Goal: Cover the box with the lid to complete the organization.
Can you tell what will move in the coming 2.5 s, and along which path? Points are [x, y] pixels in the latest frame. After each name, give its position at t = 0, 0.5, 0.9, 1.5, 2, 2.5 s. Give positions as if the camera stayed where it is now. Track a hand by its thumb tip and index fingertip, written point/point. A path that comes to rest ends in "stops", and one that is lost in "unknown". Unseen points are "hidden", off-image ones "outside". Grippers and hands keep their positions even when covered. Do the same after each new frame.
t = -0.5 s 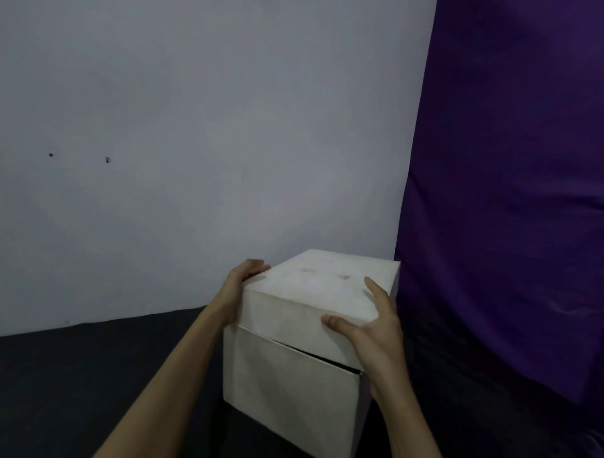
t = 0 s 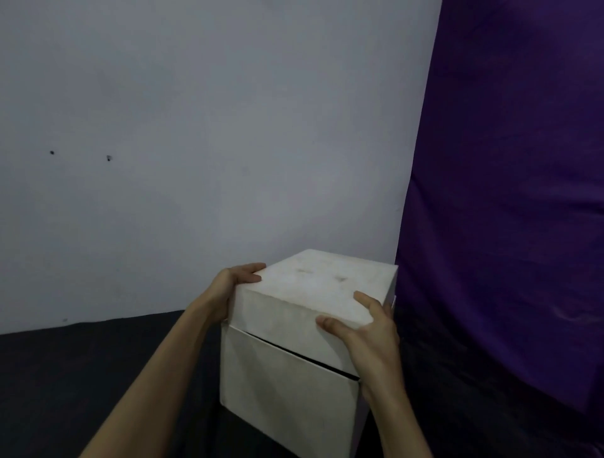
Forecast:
white cardboard box lid: [315, 295] [314, 295] [314, 297] [312, 307] [320, 315] [272, 291]
white cardboard box: [297, 385] [297, 385] [297, 385] [297, 385] [303, 388] [275, 343]
left hand: [261, 280]/[269, 269] [256, 276]/[268, 265] [255, 280]/[269, 265] [253, 305]/[266, 291] [262, 315]/[260, 321] [236, 312]/[229, 300]
right hand: [316, 318]/[347, 285] [316, 313]/[348, 286] [314, 323]/[346, 296] [313, 338]/[341, 309] [306, 383]/[351, 327] [220, 359]/[284, 321]

